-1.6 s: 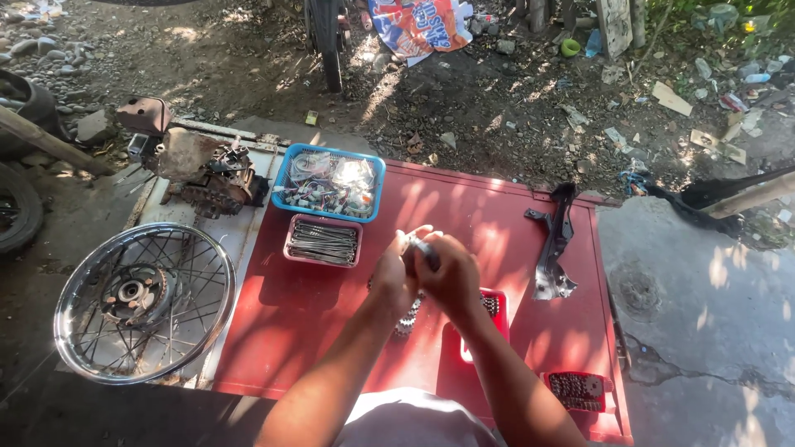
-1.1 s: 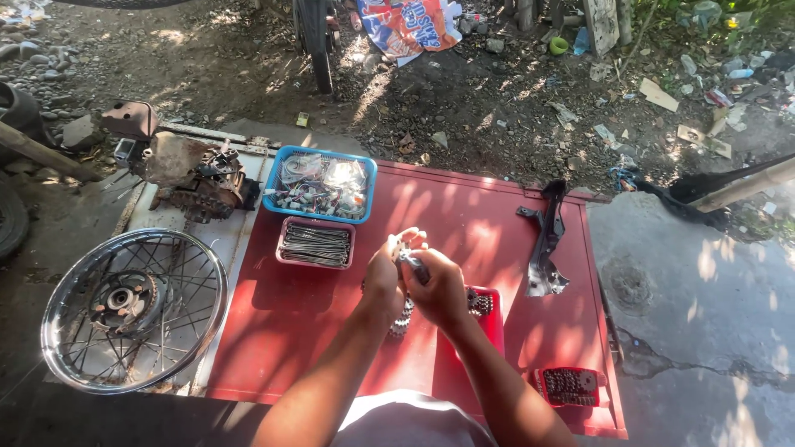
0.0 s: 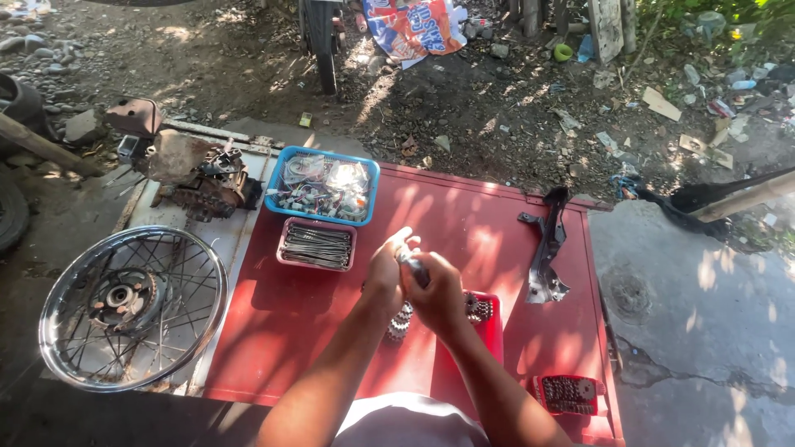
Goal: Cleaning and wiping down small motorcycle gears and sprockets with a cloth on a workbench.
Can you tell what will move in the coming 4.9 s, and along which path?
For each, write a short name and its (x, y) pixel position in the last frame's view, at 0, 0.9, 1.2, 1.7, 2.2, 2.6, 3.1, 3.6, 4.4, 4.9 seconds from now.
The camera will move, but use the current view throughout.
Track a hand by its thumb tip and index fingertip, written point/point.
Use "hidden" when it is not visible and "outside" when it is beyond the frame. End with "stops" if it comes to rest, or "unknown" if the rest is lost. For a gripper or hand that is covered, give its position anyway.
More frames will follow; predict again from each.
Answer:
blue-grey cloth: (415, 268) (421, 276) (424, 265) (424, 261) (431, 255) (417, 263) (425, 260) (418, 270) (424, 264) (424, 267)
left hand: (397, 240)/(404, 228) (396, 236)/(416, 231) (398, 238)/(417, 233) (400, 237)/(419, 230) (407, 233)/(423, 228) (403, 236)/(419, 241) (406, 236)/(420, 240) (413, 228)/(423, 231) (395, 242)/(415, 235) (400, 241)/(415, 230)
right hand: (404, 269)/(408, 264) (407, 280)/(413, 269) (411, 268)/(416, 261) (407, 263)/(416, 255) (418, 253)/(424, 248) (402, 265)/(408, 266) (414, 268)/(416, 255) (402, 274)/(407, 265) (415, 269)/(418, 263) (416, 272)/(417, 268)

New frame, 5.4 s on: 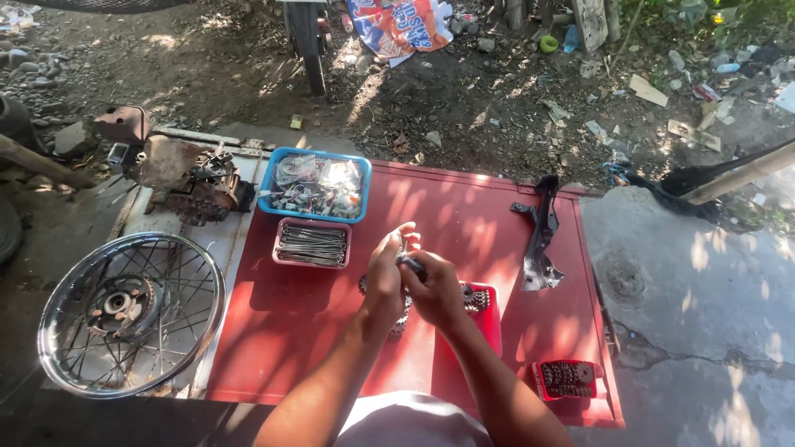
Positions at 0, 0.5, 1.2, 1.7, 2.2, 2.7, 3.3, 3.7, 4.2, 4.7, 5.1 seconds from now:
blue-grey cloth: (412, 264) (412, 272) (418, 263) (415, 263) (411, 271) (428, 260) (435, 277) (430, 259) (412, 275) (416, 265) (414, 263)
small metal sprocket: (404, 247) (402, 250) (404, 256) hidden hidden hidden (416, 260) hidden hidden hidden hidden
left hand: (395, 235)/(412, 224) (392, 240)/(411, 230) (403, 240)/(414, 233) (399, 243)/(416, 237) (405, 242)/(424, 238) (414, 243)/(433, 232) (396, 236)/(416, 233) (405, 224)/(431, 240) (409, 229)/(420, 241) (409, 230)/(424, 236) (409, 225)/(421, 242)
right hand: (399, 270)/(398, 266) (396, 279)/(396, 273) (408, 266)/(405, 263) (409, 274)/(408, 263) (403, 274)/(404, 260) (416, 265)/(418, 256) (436, 255)/(436, 268) (411, 260)/(424, 251) (394, 286)/(392, 262) (412, 277)/(405, 260) (401, 268)/(406, 255)

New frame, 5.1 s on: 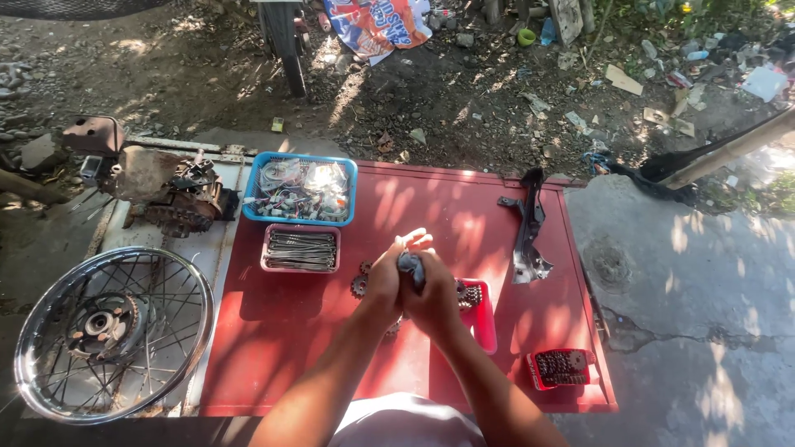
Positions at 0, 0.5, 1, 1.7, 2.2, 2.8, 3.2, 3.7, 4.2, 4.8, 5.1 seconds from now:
blue-grey cloth: (411, 267) (423, 263) (425, 261) (413, 264) (402, 272) (408, 267) (410, 261) (407, 267) (420, 253) (421, 259) (414, 271)
left hand: (406, 230)/(419, 246) (414, 236)/(430, 242) (412, 246)/(418, 254) (409, 235)/(420, 244) (400, 241)/(413, 245) (400, 234)/(413, 237) (393, 244)/(403, 242) (398, 243)/(409, 234) (407, 241)/(414, 238) (409, 236)/(423, 232) (393, 229)/(412, 226)
right hand: (399, 273)/(403, 259) (413, 272)/(418, 257) (418, 270)/(420, 260) (403, 274)/(406, 260) (392, 278)/(394, 268) (395, 271)/(401, 263) (404, 268)/(408, 257) (399, 272)/(404, 260) (412, 255)/(416, 245) (407, 260)/(417, 247) (404, 275)/(406, 259)

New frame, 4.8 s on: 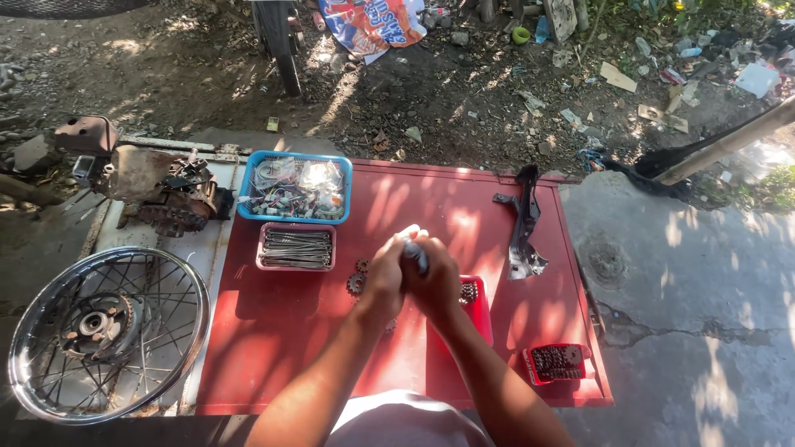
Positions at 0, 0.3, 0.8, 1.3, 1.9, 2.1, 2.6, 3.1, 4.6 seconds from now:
blue-grey cloth: (416, 256) (409, 268) (423, 264) (423, 283) (424, 290) (412, 281) (402, 269) (387, 281) (416, 262)
small metal sprocket: hidden (398, 254) (403, 260) (400, 262) (400, 269) hidden hidden hidden (388, 266)
left hand: (403, 233)/(418, 229) (388, 226)/(407, 223) (388, 238)/(408, 231) (387, 239)/(410, 235) (410, 252)/(417, 259) (404, 247)/(416, 261) (388, 245)/(409, 255) (401, 226)/(414, 245) (385, 235)/(404, 243)
right hand: (402, 257)/(412, 244) (399, 272)/(401, 256) (415, 262)/(421, 251) (419, 266)/(416, 277) (409, 274)/(415, 286) (394, 276)/(401, 278) (398, 269)/(400, 261) (376, 275)/(379, 270) (405, 246)/(429, 236)

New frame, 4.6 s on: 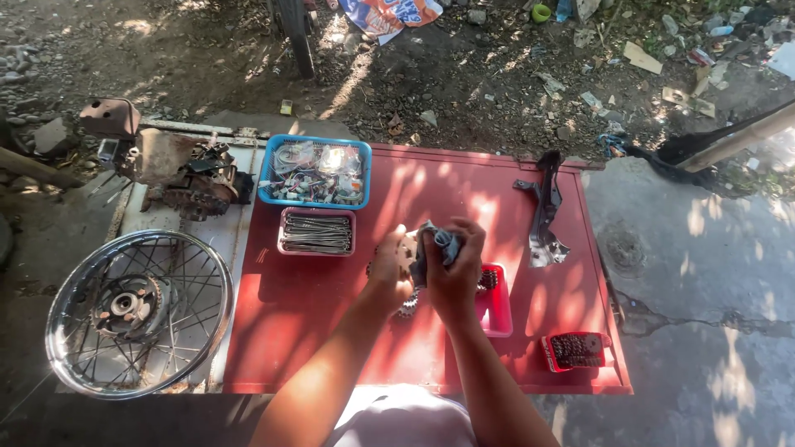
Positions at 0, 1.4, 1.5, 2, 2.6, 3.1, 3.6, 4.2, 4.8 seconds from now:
blue-grey cloth: (436, 250) (414, 263) (424, 251) (420, 259) (430, 257) (455, 231) (452, 255) (471, 288) (491, 353)
small metal sprocket: (406, 253) hidden hidden hidden (428, 236) (454, 236) (479, 237) (494, 260) (532, 281)
left hand: (403, 222)/(422, 230) (399, 223)/(418, 238) (411, 232)/(422, 244) (420, 223)/(423, 240) (422, 222)/(443, 223) (448, 225)/(460, 234) (435, 226)/(452, 234) (441, 242)/(463, 237) (486, 302)/(484, 303)
right hand: (425, 233)/(449, 223) (419, 277)/(408, 248) (421, 267)/(424, 248) (402, 267)/(416, 264) (416, 260)/(422, 269) (444, 242)/(454, 244) (446, 265)/(457, 260) (459, 294)/(456, 287) (489, 316)/(486, 310)

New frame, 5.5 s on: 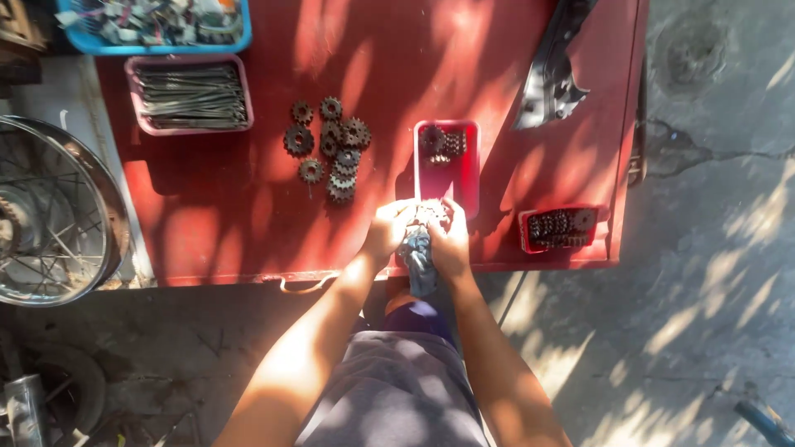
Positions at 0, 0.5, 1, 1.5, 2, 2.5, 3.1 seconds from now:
blue-grey cloth: (417, 257) (408, 240) (404, 240) (406, 234) (404, 239) (346, 244) (328, 218)
small metal sprocket: (430, 215) (410, 177) (401, 169) (401, 161) stops
left hand: (410, 206)/(414, 198) (403, 202)/(400, 186) (410, 198)/(405, 186) (406, 190)/(410, 182) (405, 197)/(406, 189) (337, 216)/(344, 199) (312, 199)/(303, 185)
right hand: (424, 219)/(444, 196) (412, 196)/(427, 186) (401, 190)/(425, 177) (411, 201)/(431, 177) (412, 197)/(424, 187) (337, 217)/(342, 207) (308, 205)/(334, 172)

